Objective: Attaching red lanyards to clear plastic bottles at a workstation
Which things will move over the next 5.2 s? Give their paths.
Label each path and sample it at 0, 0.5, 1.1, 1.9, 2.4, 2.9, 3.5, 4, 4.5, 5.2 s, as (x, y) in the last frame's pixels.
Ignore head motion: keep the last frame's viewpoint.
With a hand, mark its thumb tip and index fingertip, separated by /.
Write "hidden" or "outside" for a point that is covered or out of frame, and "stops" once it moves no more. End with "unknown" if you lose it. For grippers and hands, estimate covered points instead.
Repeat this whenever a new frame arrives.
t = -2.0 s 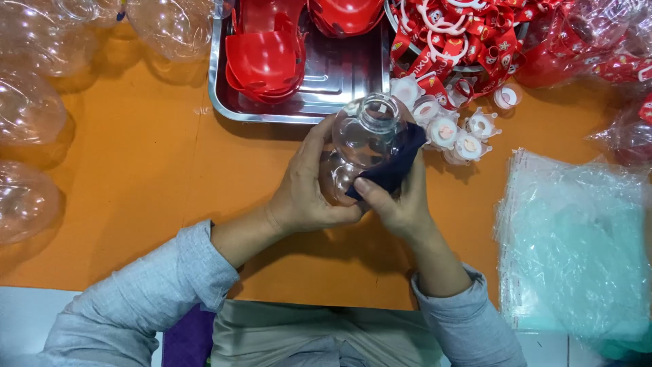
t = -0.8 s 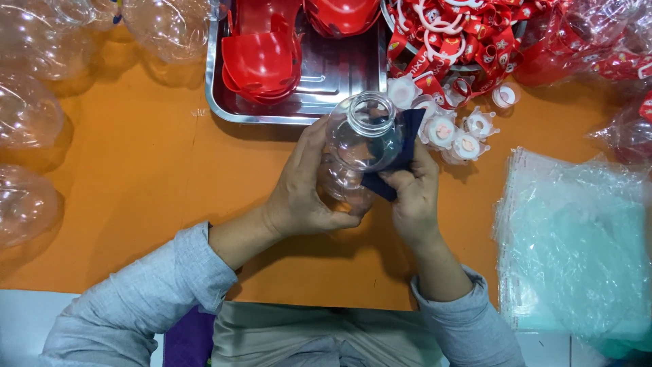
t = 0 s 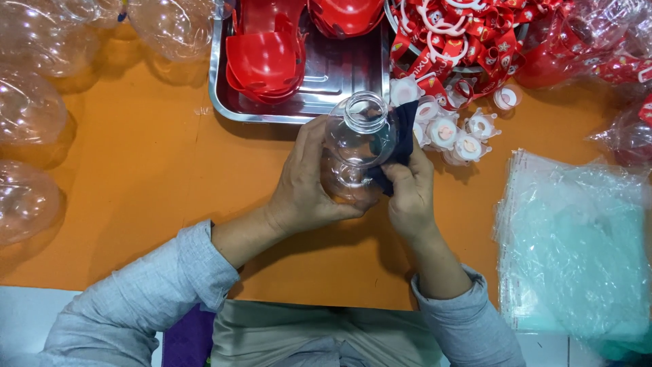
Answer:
clear plastic bottle: (358, 146) (356, 147) (357, 152) (359, 149) (373, 137) (369, 200) (388, 229) (388, 211) (389, 230) (374, 218)
dark blue cloth: (397, 145) (391, 145) (406, 136) (398, 163) (368, 170) (413, 201) (423, 236) (385, 250) (425, 247) (400, 258)
left hand: (374, 196)/(345, 121) (372, 199)/(344, 121) (376, 198)/(344, 117) (370, 202)/(349, 134) (365, 197)/(357, 152) (371, 262)/(370, 179) (383, 293)/(382, 209) (383, 280)/(387, 204) (364, 306)/(405, 196) (374, 268)/(382, 175)
right hand: (380, 162)/(368, 147) (370, 164)/(366, 148) (391, 159)/(381, 166) (352, 179)/(403, 117) (345, 180)/(345, 146) (418, 201)/(437, 141) (432, 240)/(421, 218) (369, 288)/(376, 236) (398, 263)/(416, 221) (357, 263)/(413, 223)

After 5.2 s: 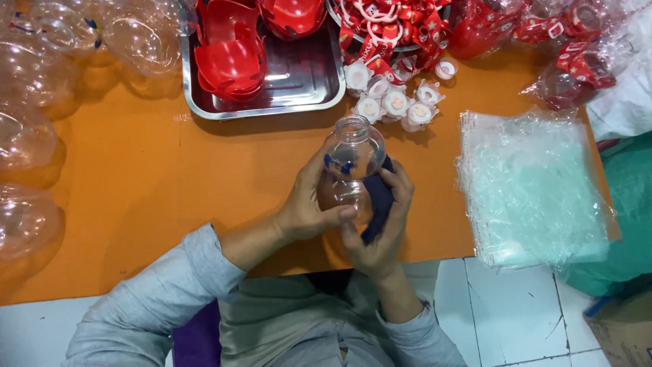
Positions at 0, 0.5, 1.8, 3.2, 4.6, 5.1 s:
clear plastic bottle: (350, 171) (358, 186) (345, 169) (335, 184) (347, 168) (331, 167)
dark blue cloth: (379, 201) (372, 196) (366, 207) (356, 162) (372, 181) (361, 203)
left hand: (357, 210)/(352, 135) (357, 236)/(357, 133) (357, 217)/(351, 139) (350, 209)/(347, 165) (364, 199)/(359, 151) (320, 165)/(332, 158)
right hand: (343, 211)/(385, 172) (397, 193)/(378, 165) (364, 222)/(377, 182) (356, 174)/(373, 125) (380, 192)/(380, 149) (355, 218)/(382, 181)

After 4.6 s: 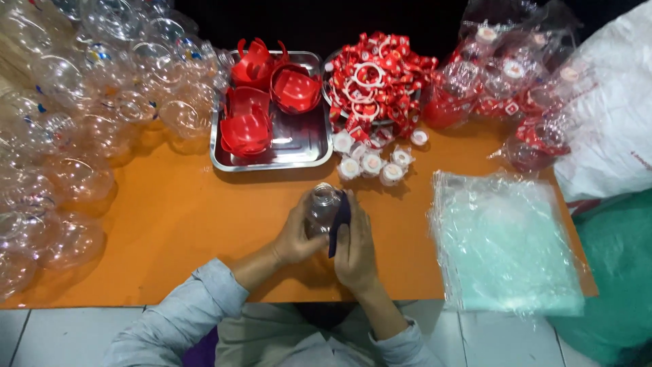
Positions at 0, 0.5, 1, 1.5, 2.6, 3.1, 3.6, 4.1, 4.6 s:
clear plastic bottle: (323, 209) (316, 209) (318, 205) (317, 206) (318, 206) (326, 215) (333, 228) (323, 216) (329, 233)
dark blue cloth: (340, 219) (335, 239) (338, 236) (337, 238) (341, 229) (352, 207) (341, 201) (337, 215) (327, 208)
left hand: (336, 235)/(332, 196) (306, 207)/(318, 202) (298, 193)/(322, 195) (300, 197)/(323, 200) (330, 222)/(320, 190) (335, 233)/(324, 195) (342, 250)/(334, 205) (336, 236)/(326, 199) (330, 261)/(333, 214)
right hand: (346, 228)/(348, 195) (330, 251)/(353, 221) (335, 239)/(353, 210) (338, 235)/(357, 203) (348, 231)/(347, 226) (354, 217)/(345, 202) (361, 223)/(348, 197) (334, 254)/(345, 212) (312, 237)/(318, 206)

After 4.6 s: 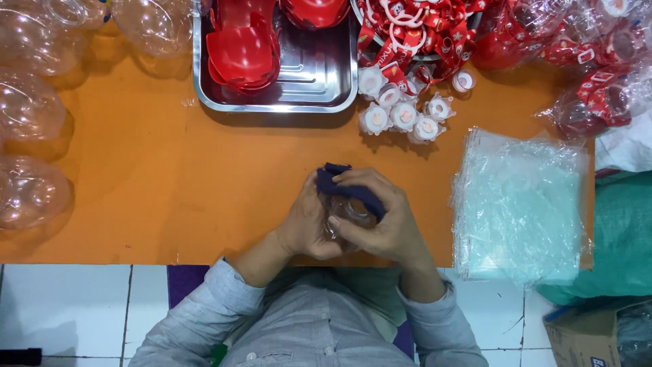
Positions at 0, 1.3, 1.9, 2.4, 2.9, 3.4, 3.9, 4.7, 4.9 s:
clear plastic bottle: (346, 217) (343, 193) (341, 205) (333, 183) (351, 185) (320, 175) (330, 198) (328, 190) (324, 184)
dark blue cloth: (348, 191) (369, 182) (364, 199) (356, 195) (375, 182) (362, 179) stops
left hand: (345, 248)/(349, 187) (352, 220)/(336, 171) (344, 231)/(347, 181) (347, 205)/(333, 158) (361, 208)/(336, 157) (347, 191)/(316, 163) (341, 217)/(328, 172) (337, 216)/(328, 159) (310, 195)/(327, 162)
right hand: (328, 225)/(337, 187) (362, 220)/(356, 175) (376, 207)/(365, 194) (342, 228)/(360, 192) (358, 206)/(364, 173) (315, 234)/(343, 192) (383, 216)/(355, 176) (348, 212)/(362, 176) (334, 222)/(352, 186)

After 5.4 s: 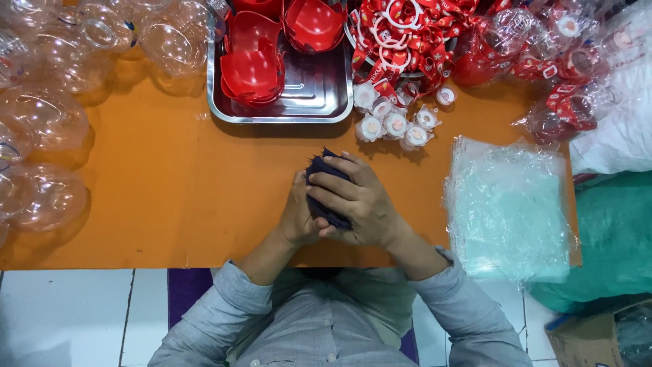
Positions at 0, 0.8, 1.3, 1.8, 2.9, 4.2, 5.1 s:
clear plastic bottle: (324, 204) (334, 193) (331, 196) (326, 185) (332, 184) (327, 188) (300, 153)
dark blue cloth: (328, 190) (358, 198) (361, 184) (354, 201) (364, 197) (349, 180) (345, 147)
left hand: (337, 218)/(332, 175) (353, 210)/(333, 170) (324, 202)/(336, 166) (338, 204)/(315, 162) (306, 183)/(316, 145) (349, 202)/(348, 171) (327, 183)/(275, 134)
right hand: (315, 237)/(305, 192) (355, 216)/(357, 181) (377, 185)/(346, 174) (366, 195)/(343, 176) (382, 189)/(353, 181) (339, 205)/(341, 168) (353, 142)/(336, 135)

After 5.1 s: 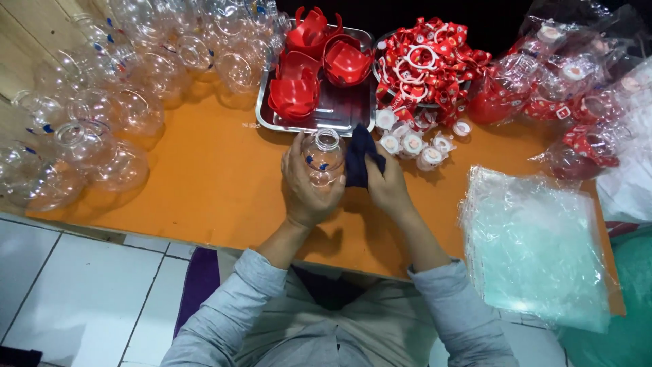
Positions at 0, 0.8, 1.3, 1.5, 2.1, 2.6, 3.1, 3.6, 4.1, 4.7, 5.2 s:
clear plastic bottle: (323, 160) (309, 160) stops
dark blue cloth: (362, 156) (342, 145) (343, 142) (353, 134) (410, 100) (447, 110) (418, 109) (431, 123) (420, 132) (390, 148) (387, 171)
red plastic bottle holder shell: (292, 96) (294, 93) (286, 65) (286, 59) (404, 131) (431, 121) (399, 106) (419, 132) (409, 127) (378, 132) (380, 160)
left hand: (343, 180)/(303, 133) (285, 89)/(272, 88) (263, 65)/(263, 64) (261, 62)/(260, 59) (378, 120)/(376, 119) (422, 145)/(415, 143) (400, 149)/(406, 144) (412, 147)/(417, 144) (395, 137)/(394, 124) (362, 126)/(369, 115) (369, 144)/(388, 136)
right hand: (369, 151)/(355, 145) (342, 142)/(335, 146) (343, 140)/(335, 145) (360, 132)/(354, 129) (455, 115)/(425, 100) (438, 122)/(443, 117) (444, 147)/(429, 92) (432, 124)/(430, 113) (455, 127)/(424, 143) (390, 140)/(383, 160) (377, 140)/(377, 138)

